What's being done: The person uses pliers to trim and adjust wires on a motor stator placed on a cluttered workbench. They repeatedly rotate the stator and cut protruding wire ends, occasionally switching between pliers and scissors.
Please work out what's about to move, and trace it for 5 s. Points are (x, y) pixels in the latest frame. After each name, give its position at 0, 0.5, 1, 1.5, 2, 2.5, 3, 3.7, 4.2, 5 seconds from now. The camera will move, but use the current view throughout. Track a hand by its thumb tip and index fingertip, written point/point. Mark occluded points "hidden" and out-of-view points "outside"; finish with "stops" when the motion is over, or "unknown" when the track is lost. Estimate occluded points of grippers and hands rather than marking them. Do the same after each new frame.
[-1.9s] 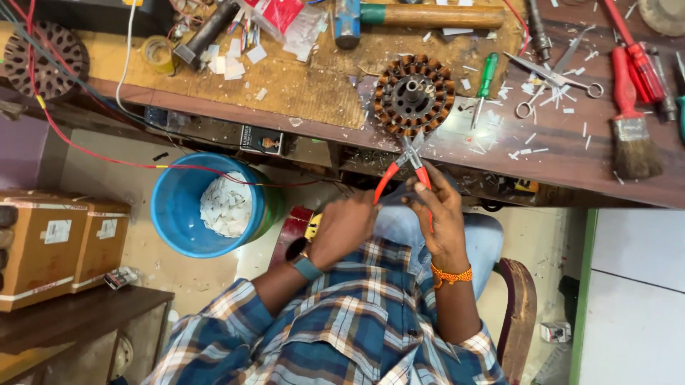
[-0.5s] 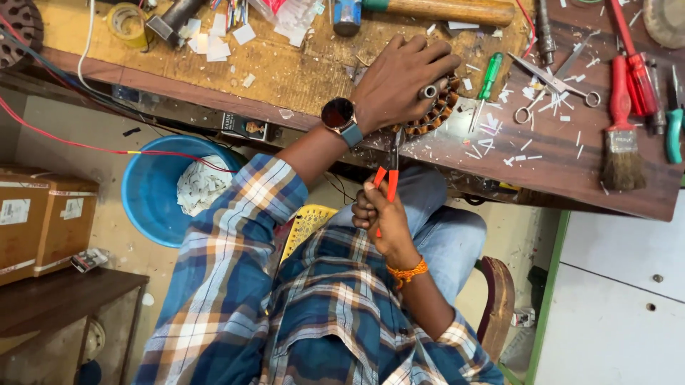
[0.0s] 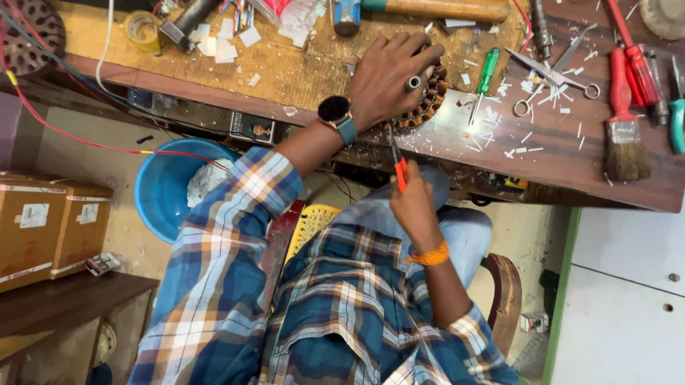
copper-wound motor stator: (411, 91) (402, 85) (402, 85) (402, 88) (402, 101) (402, 91) (410, 100) (405, 89) (405, 89) (417, 103)
orange-handled cutting pliers: (399, 166) (431, 192) (412, 173) (390, 152) (385, 166) (391, 162) (391, 167) (406, 166) (402, 168) (395, 178)
left hand: (425, 79)/(437, 48) (394, 151)/(408, 156) (387, 171)/(382, 161) (432, 90)/(438, 49) (431, 81)/(430, 68) (440, 78)/(434, 64) (442, 103)/(438, 50) (361, 219)/(363, 207) (385, 198)/(375, 185) (428, 100)/(449, 70)
right hand: (396, 180)/(405, 173) (436, 203)/(436, 188) (433, 186)/(430, 170) (413, 166)/(405, 153) (405, 176)/(418, 176) (405, 172)/(415, 154) (409, 177)/(417, 155) (421, 180)/(422, 162) (402, 182)/(380, 183) (377, 198)/(370, 201)

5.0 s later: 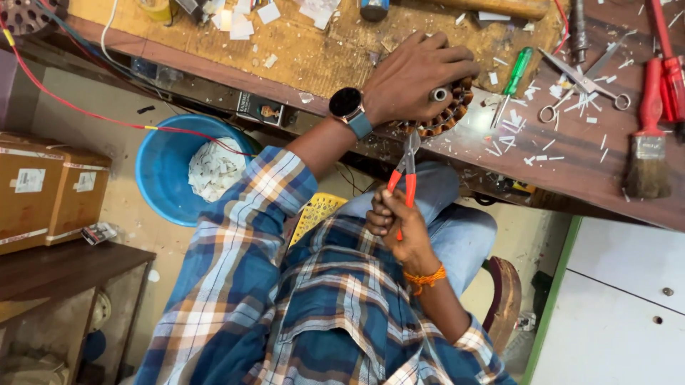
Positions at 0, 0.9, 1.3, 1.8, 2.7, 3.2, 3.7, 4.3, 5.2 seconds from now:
copper-wound motor stator: (437, 98) (441, 101) (464, 106) (456, 102) (447, 111) (443, 113) (445, 110) (451, 102) (451, 102)
orange-handled cutting pliers: (406, 174) (431, 178) (448, 210) (448, 202) (420, 173) (405, 168) (416, 176) (427, 172) (425, 173)
left hand: (448, 96)/(474, 67) (456, 99)/(479, 70) (485, 109)/(502, 54) (423, 192)/(418, 229) (484, 110)/(485, 81) (482, 109)/(477, 82) (480, 110)/(488, 82) (380, 189)/(371, 180) (379, 223)/(382, 201)
right hand: (385, 193)/(378, 195) (431, 191)/(432, 180) (458, 224)/(466, 206) (462, 218)/(469, 196) (438, 192)/(431, 181) (420, 174)/(426, 166) (428, 191)/(433, 183) (443, 194)/(434, 175) (430, 187)/(396, 186)

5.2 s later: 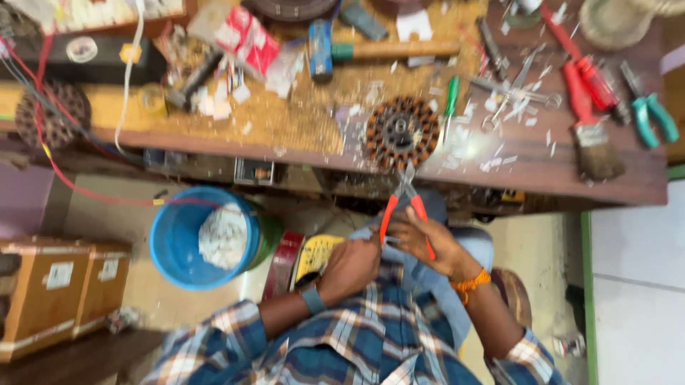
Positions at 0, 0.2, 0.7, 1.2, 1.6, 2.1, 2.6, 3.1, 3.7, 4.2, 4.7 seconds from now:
copper-wound motor stator: (401, 133) (401, 133) (411, 136) (402, 141) (398, 142) (395, 129) (395, 129) (398, 126) (392, 140) stops
orange-handled cutting pliers: (406, 200) (399, 201) (390, 201) (386, 210) (393, 206) (417, 233) (430, 217) (392, 192) (387, 188) (376, 191) (387, 194)
left hand: (373, 254)/(373, 233) (375, 226)/(368, 221) (426, 148)/(434, 104) (418, 130)/(427, 105) (415, 126)/(426, 106) (389, 159)/(383, 144) (402, 218)/(404, 248) (407, 149)/(409, 84) (415, 128)/(418, 100) (418, 131)/(419, 109) (411, 132)/(423, 113)
right hand: (412, 211)/(383, 217) (403, 212)/(380, 218) (390, 211)/(367, 217) (370, 219)/(369, 225) (393, 215)/(394, 200) (419, 239)/(420, 232) (439, 225)/(442, 209) (412, 203)/(407, 194) (403, 201)/(403, 198) (392, 196)/(381, 203) (396, 212)/(390, 215)

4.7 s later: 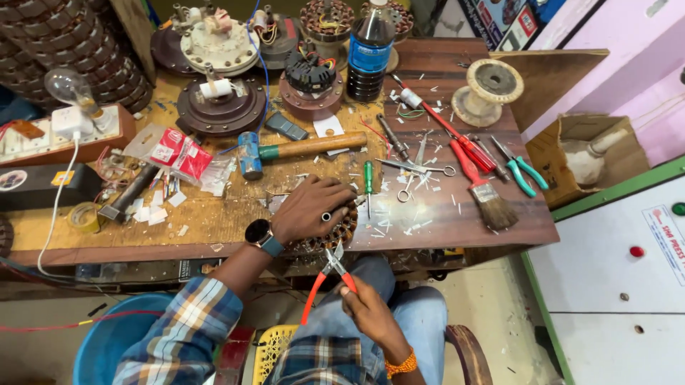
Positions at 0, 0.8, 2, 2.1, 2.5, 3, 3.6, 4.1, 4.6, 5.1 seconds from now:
copper-wound motor stator: (326, 225) (321, 220) (330, 206) (330, 206) (330, 206) (337, 212) (335, 209) (340, 214) (343, 216) (333, 214)
orange-handled cutting pliers: (333, 273) (328, 267) (339, 268) (336, 267) (340, 272) (340, 283) (363, 285) (386, 270) (405, 280) (390, 291)
left hand: (342, 213)/(350, 195) (347, 213)/(353, 188) (327, 331)/(315, 322) (330, 332)/(313, 321) (331, 285)/(321, 260) (354, 201)/(353, 175) (346, 198)/(351, 174) (350, 207)/(354, 179) (353, 207)/(357, 176) (360, 284)/(371, 279)
right hand: (344, 289)/(339, 293) (347, 267)/(346, 267) (351, 285)/(349, 263) (344, 285)/(332, 274) (343, 282)/(318, 292) (326, 293)/(331, 303) (352, 300)/(362, 286) (395, 274)/(403, 260) (409, 289)/(409, 272) (405, 304)/(404, 284)

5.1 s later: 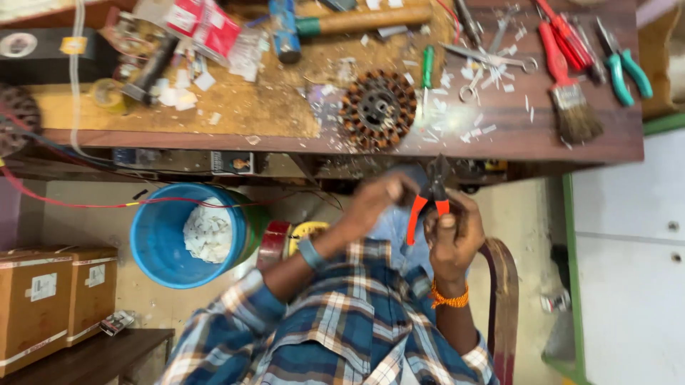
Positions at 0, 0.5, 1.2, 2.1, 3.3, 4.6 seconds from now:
orange-handled cutting pliers: (432, 199) (414, 193) (375, 179) (376, 183) (370, 171) (375, 183)
left hand: (401, 189)/(410, 185) (376, 197)/(374, 196) (393, 122)/(402, 77) (398, 111)/(411, 86) (405, 98)/(416, 74) (367, 147)/(349, 126)
right hand: (448, 213)/(448, 193) (437, 210)/(434, 192) (396, 193)/(390, 178) (395, 201)/(389, 185) (382, 174)/(387, 160) (406, 201)/(385, 184)

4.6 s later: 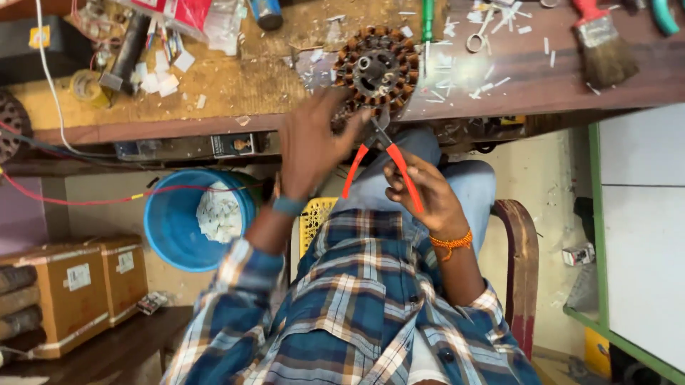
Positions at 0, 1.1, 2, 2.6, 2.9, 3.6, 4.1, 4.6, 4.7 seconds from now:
copper-wound motor stator: (376, 73) (376, 73) (390, 77) (396, 79) (392, 74) (422, 55) (363, 63) (377, 53) (376, 45)
orange-handled cutting pliers: (380, 152) (380, 162) (389, 158) (542, 140) (544, 54) stops
left hand: (367, 114)/(347, 92) (388, 126)/(372, 66) (404, 58)/(414, 28) (414, 57)/(397, 26) (401, 41)/outside (376, 54)/outside (358, 115)/(353, 4) (371, 118)/(370, 26) (363, 106)/(359, 16)
right hand: (414, 168)/(391, 151) (381, 168)/(361, 170) (378, 169)/(386, 168) (511, 153)/(546, 137) (535, 74)/(581, 42) (448, 87)/(457, 7) (358, 125)/(367, 29) (440, 74)/(445, 60) (434, 79)/(433, 70)

